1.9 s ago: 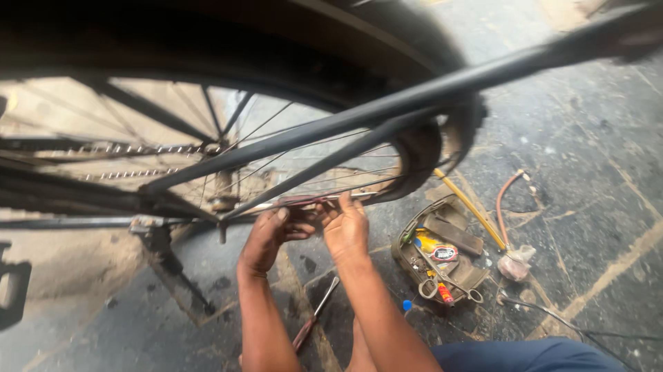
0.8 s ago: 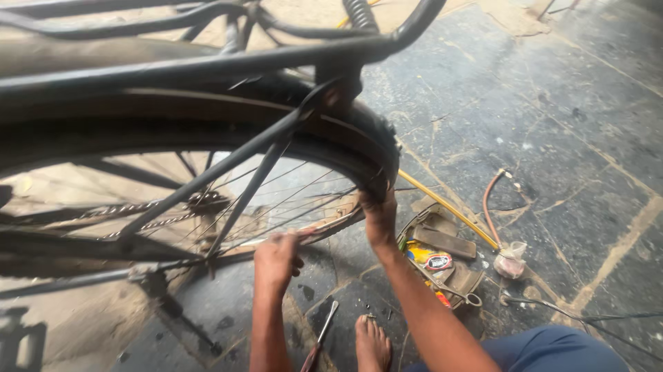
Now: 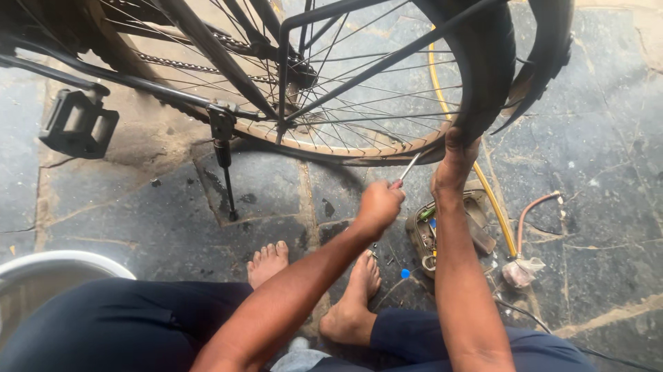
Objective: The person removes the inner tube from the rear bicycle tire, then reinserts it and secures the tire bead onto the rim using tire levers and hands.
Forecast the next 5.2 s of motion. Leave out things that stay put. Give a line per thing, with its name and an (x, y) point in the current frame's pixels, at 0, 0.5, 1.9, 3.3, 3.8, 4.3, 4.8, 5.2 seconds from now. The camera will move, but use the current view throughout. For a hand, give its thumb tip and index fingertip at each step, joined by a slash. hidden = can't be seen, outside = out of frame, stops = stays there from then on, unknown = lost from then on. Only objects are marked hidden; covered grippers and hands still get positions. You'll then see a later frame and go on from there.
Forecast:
flat screwdriver with red handle: (404, 175) (411, 184) (435, 172) (360, 155) (358, 172) (364, 168) (371, 163) (387, 174)
rear bicycle wheel with black tire: (295, 77) (293, 77) (291, 76) (309, 73) (312, 79) (311, 71) (288, 81) (282, 85)
left hand: (402, 190)/(398, 191) (418, 202)/(416, 205) (404, 192)/(400, 196) (376, 153)/(382, 152) (385, 151)/(392, 146) (377, 154)/(384, 149) (369, 156)/(374, 158) (365, 157)/(366, 163)
right hand: (452, 135)/(464, 114) (452, 133)/(463, 113) (446, 185)/(438, 176) (396, 155)/(400, 154) (386, 158)/(389, 159) (370, 154)/(371, 151) (369, 191)/(373, 177) (404, 200)/(399, 184)

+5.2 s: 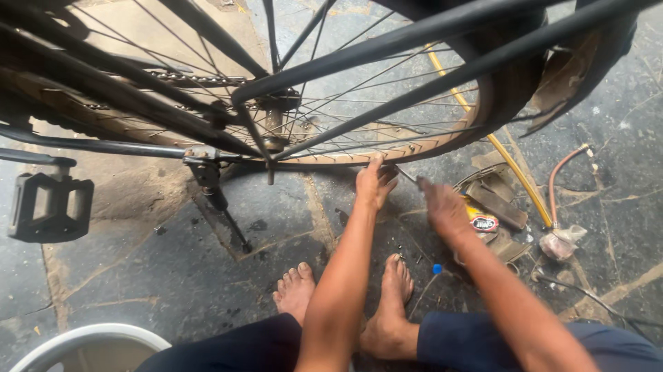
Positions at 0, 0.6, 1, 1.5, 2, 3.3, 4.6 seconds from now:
flat screwdriver with red handle: (412, 179) (423, 175) (386, 215) (357, 224) (362, 200) stops
rear bicycle wheel with black tire: (275, 103) (239, 103) (235, 104) (237, 102) (258, 108) (269, 72) (277, 129)
left hand: (379, 156)/(382, 160) (402, 153)/(401, 137) (402, 153)/(396, 138) (400, 154)/(398, 138) (406, 157)/(399, 129) (446, 128)/(450, 96) (402, 319)/(411, 246)
right hand: (433, 196)/(424, 180) (425, 186)/(418, 181) (391, 218)/(386, 210) (373, 209)/(371, 208) (437, 151)/(416, 138) (442, 187)/(452, 165) (450, 238)/(465, 230)

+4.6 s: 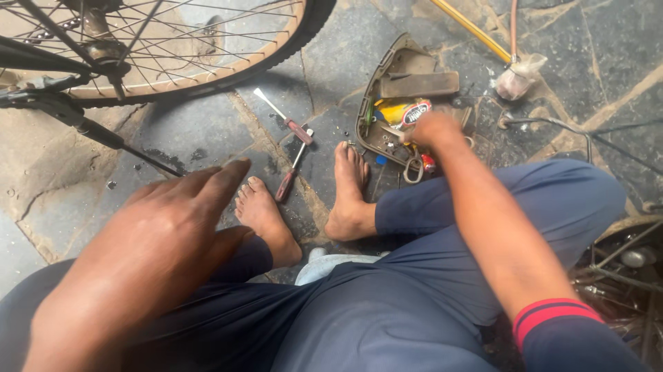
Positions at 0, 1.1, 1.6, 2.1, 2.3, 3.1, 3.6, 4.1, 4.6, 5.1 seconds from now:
yellow Omni patch packet: (406, 113) (388, 108) (421, 76) (374, 142) stops
olive plastic tool tray: (412, 106) (412, 106) (412, 106) (412, 106) (412, 106) (404, 116) (403, 120) (384, 128) (418, 107) (418, 107)
left hand: (238, 242)/(237, 162) (226, 264)/(222, 197) (218, 268)/(216, 198) (220, 271)/(216, 201) (218, 272)/(211, 199) (202, 283)/(197, 219) (191, 279)/(187, 217) (189, 266)/(187, 211) (198, 273)/(192, 209) (213, 273)/(199, 208)
right hand: (406, 141)/(425, 128) (411, 115)/(426, 112) (495, 69)/(492, 70) (432, 97)/(439, 92) (407, 126)/(407, 122) (423, 66)/(426, 57) (429, 75)/(433, 72) (366, 103)/(369, 95) (359, 97)/(353, 95) (343, 140)/(344, 136)

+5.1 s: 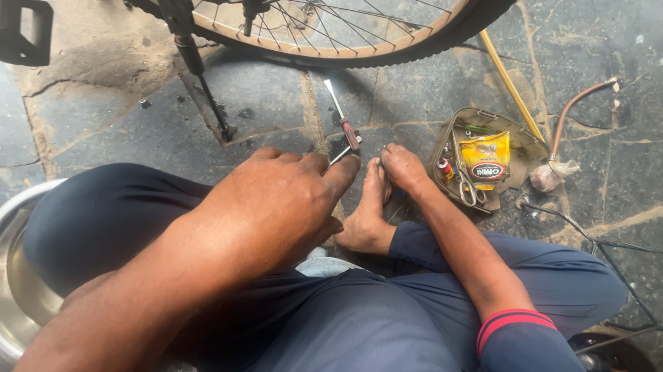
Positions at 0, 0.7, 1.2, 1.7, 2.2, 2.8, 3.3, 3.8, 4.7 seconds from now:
small metal valve pin: hidden hidden hidden hidden (289, 168) (378, 212) (413, 235) (415, 240) (417, 238)
left hand: (328, 228)/(342, 164) (380, 195)/(393, 192) (373, 239)/(391, 211) (336, 203)/(338, 187) (265, 169)/(281, 162) (366, 217)/(370, 205) (401, 243)/(406, 230) (405, 246)/(407, 236) (408, 246)/(410, 236)
right hand: (386, 162)/(388, 160) (397, 221)/(401, 203) (505, 261)/(516, 253) (372, 187)/(368, 177) (369, 172)/(364, 170) (414, 240)/(423, 214) (424, 239)/(431, 227) (426, 242)/(426, 232) (429, 243)/(429, 232)

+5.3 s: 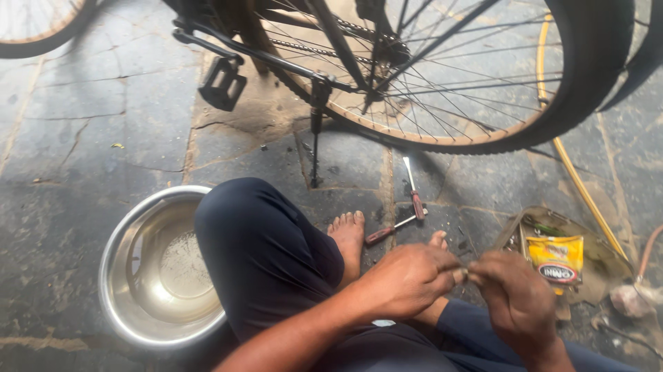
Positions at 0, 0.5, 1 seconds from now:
left hand: (462, 278)/(460, 279) (475, 309)/(464, 304) (485, 317)/(479, 331)
right hand: (476, 274)/(477, 265) (493, 289)/(485, 288) (507, 307)/(509, 301)

